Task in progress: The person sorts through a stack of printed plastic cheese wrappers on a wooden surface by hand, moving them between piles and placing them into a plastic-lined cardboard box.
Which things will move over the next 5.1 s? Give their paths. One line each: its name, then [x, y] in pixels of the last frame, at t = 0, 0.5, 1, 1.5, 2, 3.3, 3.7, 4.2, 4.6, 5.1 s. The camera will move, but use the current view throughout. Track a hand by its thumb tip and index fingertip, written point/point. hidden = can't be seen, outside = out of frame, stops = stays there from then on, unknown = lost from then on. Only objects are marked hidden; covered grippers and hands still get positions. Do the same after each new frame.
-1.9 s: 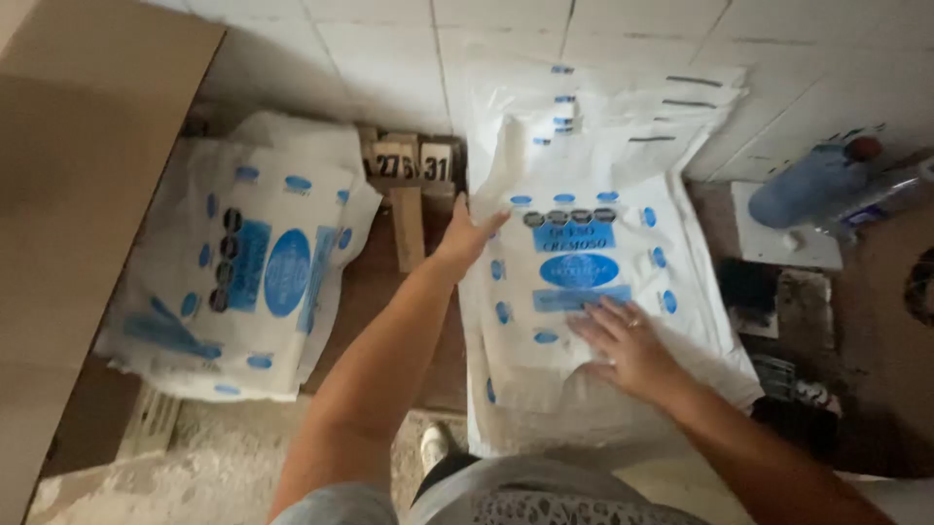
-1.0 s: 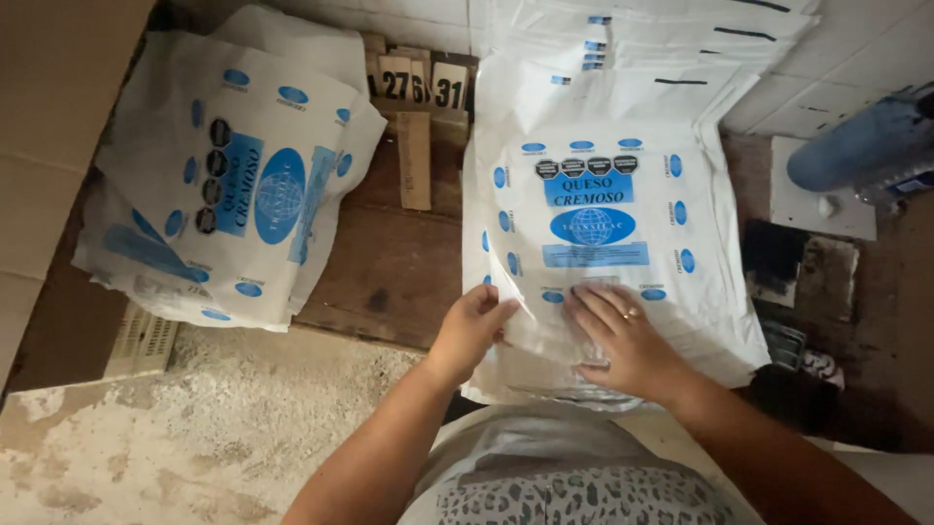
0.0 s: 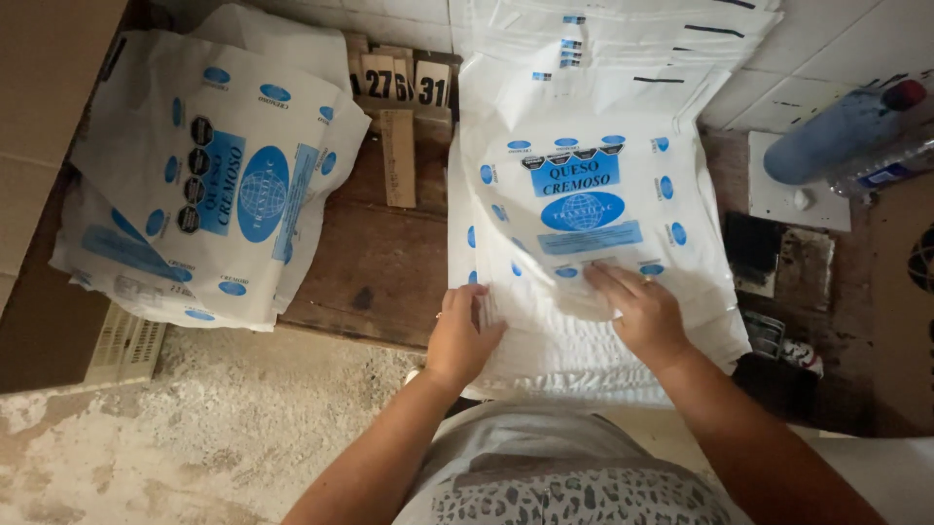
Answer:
stack of white and blue Queso Cremoso wrappers: [581, 209] [588, 201] [590, 202] [590, 201] [583, 188] [578, 184] [579, 185] [577, 182] [590, 185] [587, 178]
left hand: [501, 330]/[482, 294] [504, 307]/[494, 289] [524, 294]/[511, 299] [552, 317]/[562, 286] [517, 284]/[520, 275] [532, 274]/[515, 254] [509, 293]/[516, 264] [537, 248]/[539, 242] [507, 328]/[507, 274] [498, 289]/[505, 280]
right hand: [612, 294]/[587, 271] [625, 277]/[610, 254] [614, 289]/[613, 275] [603, 290]/[608, 270] [595, 278]/[575, 249] [599, 274]/[590, 245] [594, 269]/[590, 258] [571, 281]/[577, 254] [584, 278]/[587, 284] [566, 297]/[546, 259]

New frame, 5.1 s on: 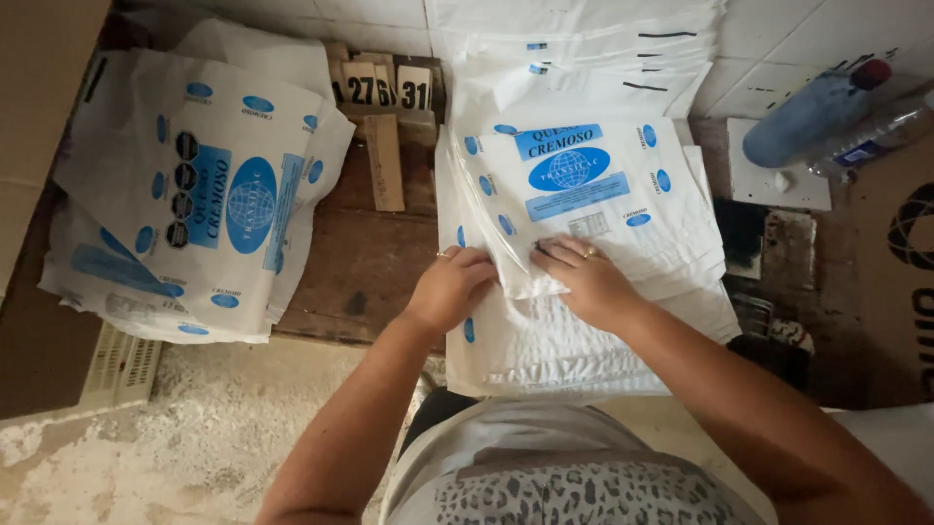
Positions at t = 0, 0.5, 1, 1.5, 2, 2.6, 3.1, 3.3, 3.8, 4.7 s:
stack of white and blue Queso Cremoso wrappers: [569, 172] [572, 177] [577, 200] [573, 199] [577, 202] [579, 217] [580, 215] [582, 216] [579, 216] [583, 235]
left hand: [489, 287]/[495, 277] [515, 342]/[517, 300] [496, 340]/[506, 308] [514, 302]/[520, 293] [494, 352]/[499, 316] [504, 346]/[515, 335] [504, 304]/[492, 289] [485, 357]/[502, 339] [499, 340]/[496, 337] [519, 325]/[517, 320]
right hand: [557, 290]/[534, 254] [581, 284]/[592, 271] [565, 344]/[562, 306] [541, 371]/[558, 303] [587, 312]/[598, 312] [593, 322]/[604, 321] [596, 331]/[605, 324] [612, 304]/[612, 323] [610, 295]/[603, 321] [582, 369]/[590, 348]

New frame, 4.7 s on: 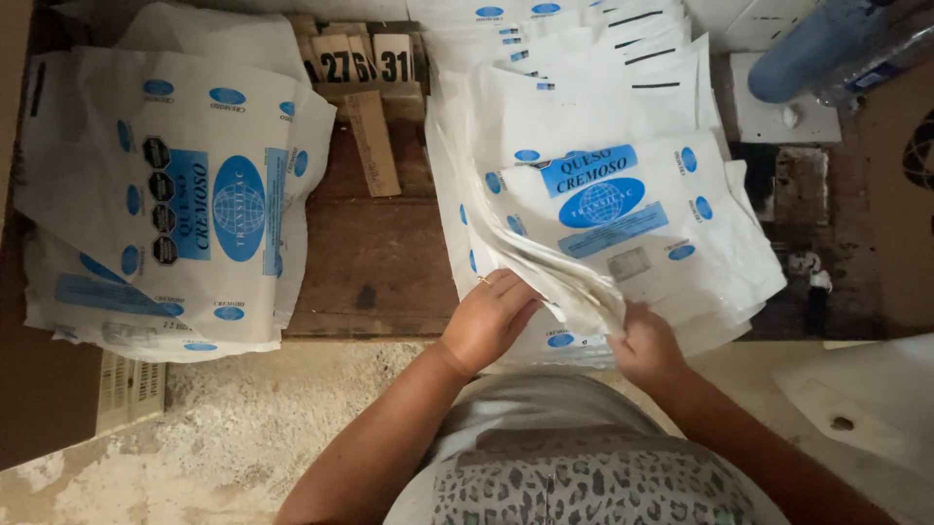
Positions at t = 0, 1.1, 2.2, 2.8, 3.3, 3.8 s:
stack of white and blue Queso Cremoso wrappers: [595, 198] [599, 199] [602, 198] [611, 188] [604, 191] [624, 185]
left hand: [541, 302]/[539, 298] [528, 342]/[499, 323] [552, 345]/[558, 308] [515, 343]/[538, 318] [584, 286]/[588, 279] [520, 352]/[546, 301]
right hand: [606, 335]/[611, 313] [606, 297]/[611, 304] [656, 304]/[659, 293] [679, 290]/[677, 268] [604, 322]/[618, 293] [677, 259]/[695, 258]

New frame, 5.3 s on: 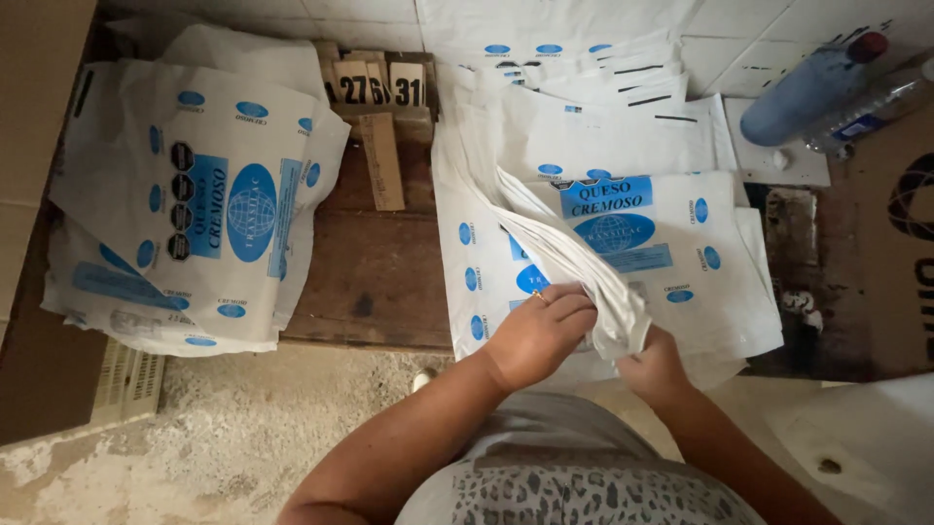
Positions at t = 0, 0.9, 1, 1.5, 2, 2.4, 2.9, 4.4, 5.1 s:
stack of white and blue Queso Cremoso wrappers: [607, 225] [605, 210] [607, 210] [614, 209] [590, 247] [583, 264] [615, 242] [567, 246] [536, 235]
left hand: [591, 326]/[597, 318] [509, 182]/[506, 166] [510, 174]/[509, 169] [526, 308]/[563, 289] [527, 389]/[535, 336] [509, 246]/[483, 225] [544, 197]/[546, 166] [453, 222]/[408, 192] [459, 217]/[408, 180]
right hand: [609, 344]/[613, 325] [677, 297]/[680, 289] [690, 294]/[683, 282] [712, 301]/[720, 284] [587, 387]/[596, 344] [555, 394]/[540, 378] [580, 387]/[569, 352] [656, 259]/[670, 255] [620, 224]/[641, 193]

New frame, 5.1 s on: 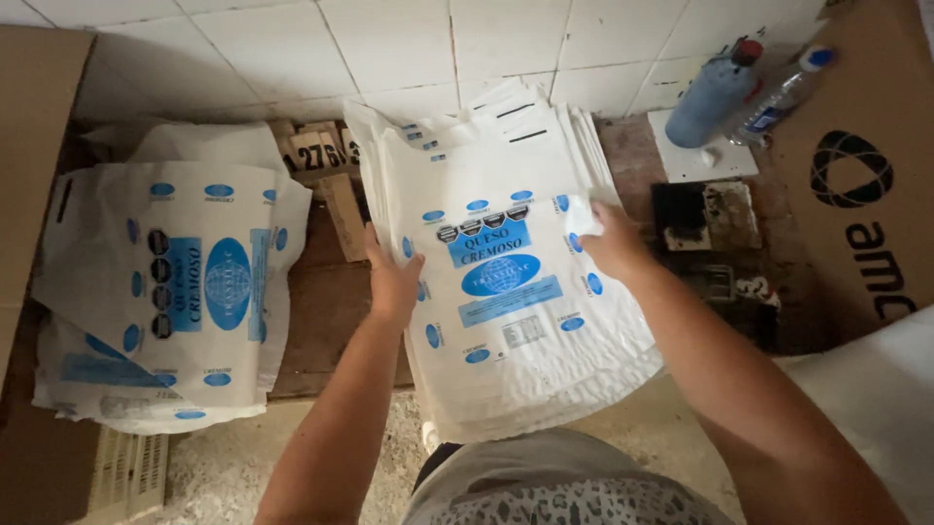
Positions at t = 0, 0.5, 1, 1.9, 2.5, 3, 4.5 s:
stack of white and blue Queso Cremoso wrappers: [496, 258] [507, 264] [522, 261] [543, 259] [535, 260] [527, 258] [507, 265]
thin brown stick: hidden hidden hidden [377, 225] [374, 254] stops
left hand: [422, 253]/[370, 228] [424, 266]/[373, 227] [439, 257]/[408, 224] [402, 258]/[385, 231] [444, 268]/[426, 242] [521, 372]/[530, 331] [504, 381]/[528, 356]
right hand: [575, 236]/[591, 205] [581, 241]/[614, 222] [577, 226]/[610, 210] [612, 233]/[640, 218] [597, 239]/[630, 205] [694, 324]/[696, 356] [593, 187]/[596, 183]

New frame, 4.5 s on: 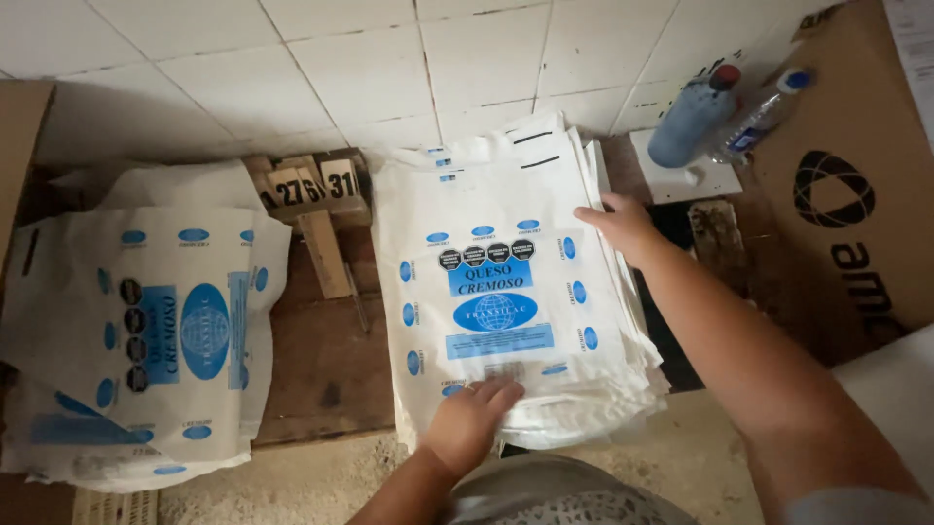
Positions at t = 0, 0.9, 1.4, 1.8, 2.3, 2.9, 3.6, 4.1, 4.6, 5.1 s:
stack of white and blue Queso Cremoso wrappers: [493, 295] [508, 270] [508, 238] [508, 238] hidden hidden hidden hidden hidden hidden
left hand: [495, 416]/[518, 389] [515, 395]/[535, 368] [542, 423]/[547, 353] [106, 485]/[65, 459] outside outside outside outside outside outside
right hand: [577, 211]/[580, 206] [556, 256]/[555, 213] [541, 338]/[522, 303] [442, 303]/[442, 269] outside outside outside outside outside outside

